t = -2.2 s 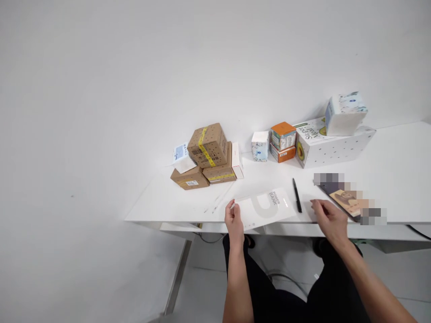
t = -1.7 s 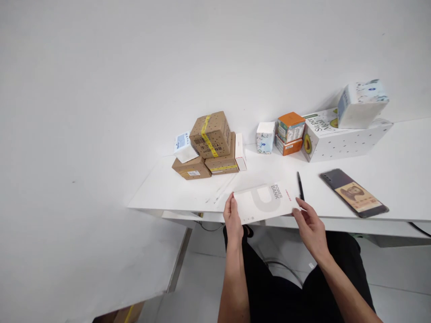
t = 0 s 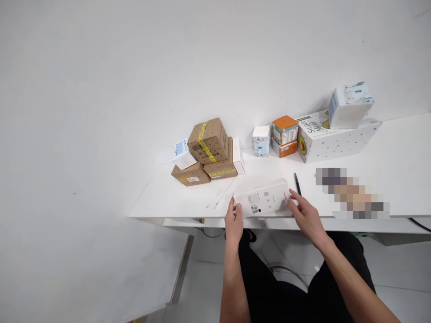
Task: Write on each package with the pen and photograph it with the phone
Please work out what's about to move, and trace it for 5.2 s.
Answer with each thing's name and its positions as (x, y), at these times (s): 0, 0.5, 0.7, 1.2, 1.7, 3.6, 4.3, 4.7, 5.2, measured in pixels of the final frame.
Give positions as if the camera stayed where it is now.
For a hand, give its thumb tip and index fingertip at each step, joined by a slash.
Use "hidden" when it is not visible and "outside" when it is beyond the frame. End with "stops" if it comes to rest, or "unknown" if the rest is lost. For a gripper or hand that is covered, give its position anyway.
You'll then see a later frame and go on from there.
white power bank box: (263, 199) (263, 199) (263, 199) (264, 200) (269, 197) (267, 189) (262, 188) stops
black pen: (298, 186) (298, 186) (298, 186) (298, 186) (298, 186) hidden (275, 181) (273, 183) (279, 181)
right hand: (289, 200)/(288, 190) (291, 203)/(289, 195) (291, 203)/(289, 195) (291, 198)/(289, 189) (294, 188)/(294, 181) unknown

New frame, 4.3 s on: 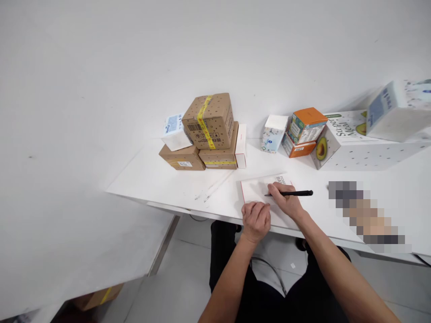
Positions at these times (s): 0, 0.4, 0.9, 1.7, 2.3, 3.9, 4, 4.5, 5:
white power bank box: (264, 191) (263, 192) (264, 192) (272, 192) (271, 193) hidden hidden hidden (272, 198)
black pen: (290, 194) (286, 195) (294, 194) (306, 198) stops
smartphone with picture case: (364, 213) (364, 213) (364, 213) (363, 212) (360, 208) (272, 233) (272, 232) (271, 231) (282, 230)
right hand: (269, 185)/(272, 197) (266, 187)/(273, 200) (273, 183)/(274, 195) (329, 202)/(338, 189) (348, 213)/(370, 204) (282, 222)/(256, 217) (282, 222)/(256, 217) (281, 222)/(256, 212) (291, 221)/(268, 211)

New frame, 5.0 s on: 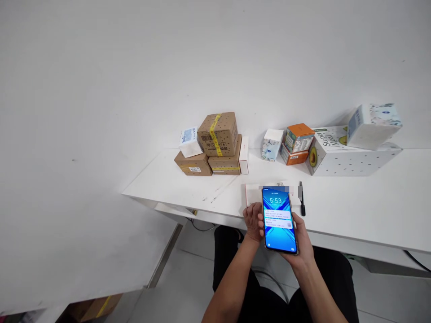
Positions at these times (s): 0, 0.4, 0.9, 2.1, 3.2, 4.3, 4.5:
white power bank box: (271, 196) (268, 194) (272, 193) hidden (334, 136) stops
white power bank box: (244, 155) (244, 155) (244, 155) (244, 155) (261, 212) (270, 212) (267, 208)
smartphone with picture case: (279, 220) (313, 218) (349, 210) (355, 216) stops
left hand: (264, 214)/(266, 207) (263, 213)/(267, 204) (257, 210)/(258, 181) (257, 190)/(252, 180) (236, 196)/(233, 197) (227, 204)/(238, 205) (233, 201)/(239, 199)
right hand: (286, 212)/(266, 205) (325, 210)/(301, 205) (341, 213)/(348, 203) unknown

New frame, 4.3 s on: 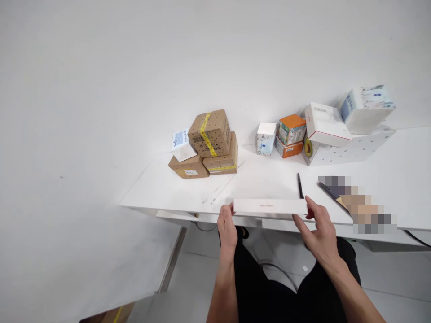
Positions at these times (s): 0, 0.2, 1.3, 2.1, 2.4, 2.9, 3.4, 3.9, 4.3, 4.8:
white power bank box: (269, 208) (267, 204) (268, 198) (271, 195) (272, 193) (269, 194) (268, 194) (269, 193) (269, 193) (273, 192)
black pen: (300, 188) (300, 188) (300, 188) (316, 193) (333, 198) (290, 186) (285, 190) (282, 190) (286, 190) (308, 191)
left hand: (226, 205)/(237, 205) (232, 201)/(238, 198) (240, 209)/(238, 199) (255, 212)/(248, 196) (258, 210)/(250, 195) (249, 200)/(248, 192) stops
right hand: (296, 214)/(303, 195) (291, 205)/(293, 193) (298, 202)/(295, 195) (317, 197)/(313, 189) (323, 191)/(329, 195) (276, 184)/(277, 187) (272, 184)/(271, 195) (269, 187)/(270, 198) (272, 185)/(271, 196) (311, 188)/(301, 179)

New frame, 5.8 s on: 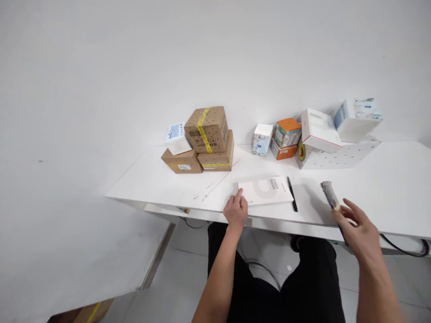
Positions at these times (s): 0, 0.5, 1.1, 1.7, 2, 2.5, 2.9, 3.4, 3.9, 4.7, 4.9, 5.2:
white power bank box: (264, 191) (263, 191) (264, 191) (264, 191) (263, 191) (264, 193) (264, 191) (261, 188) (246, 174) (241, 165) (237, 153) (247, 143)
smartphone with picture case: (336, 211) (271, 230) (264, 222) (262, 220) (262, 220) (274, 216) (329, 207) (328, 198) (337, 203) stops
left hand: (240, 198)/(241, 189) (241, 198)/(241, 190) (242, 198)/(241, 191) (242, 198)/(242, 191) (243, 199)/(242, 191) (242, 198)/(241, 190) (250, 204)/(240, 184) (249, 209)/(244, 184) (248, 187)/(236, 175) (247, 180)/(238, 166) (247, 170)/(245, 156) (254, 163)/(258, 148)
right hand: (331, 209)/(337, 200) (280, 218)/(258, 218) (273, 209)/(253, 210) (269, 208)/(249, 205) (269, 208)/(250, 205) (282, 205)/(263, 203) (326, 199)/(322, 193) (318, 199)/(325, 191) (303, 199)/(300, 199) stops

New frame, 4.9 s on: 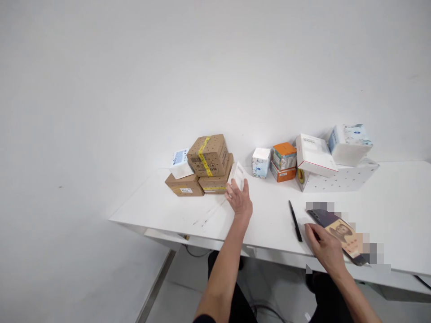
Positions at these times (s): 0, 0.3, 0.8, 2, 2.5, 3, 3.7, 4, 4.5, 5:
white power bank box: (238, 177) (247, 166) (249, 172) stops
dotted cardboard box with yellow tape: (208, 156) (208, 156) (209, 154) (262, 228) (265, 230) (264, 229) (261, 221) (259, 218) (258, 218) (261, 220)
left hand: (248, 194)/(246, 180) (255, 186)/(258, 171) (224, 158)/(202, 146) (218, 237)/(223, 221) (227, 246)/(229, 231) unknown
right hand: (306, 228)/(305, 228) (308, 228)/(306, 229) (307, 229)/(306, 229) (301, 254)/(291, 239) (305, 257)/(294, 236) (299, 262)/(291, 241) (301, 250)/(289, 229) (294, 249)/(286, 231) (293, 248)/(287, 230) (300, 237)/(289, 223)

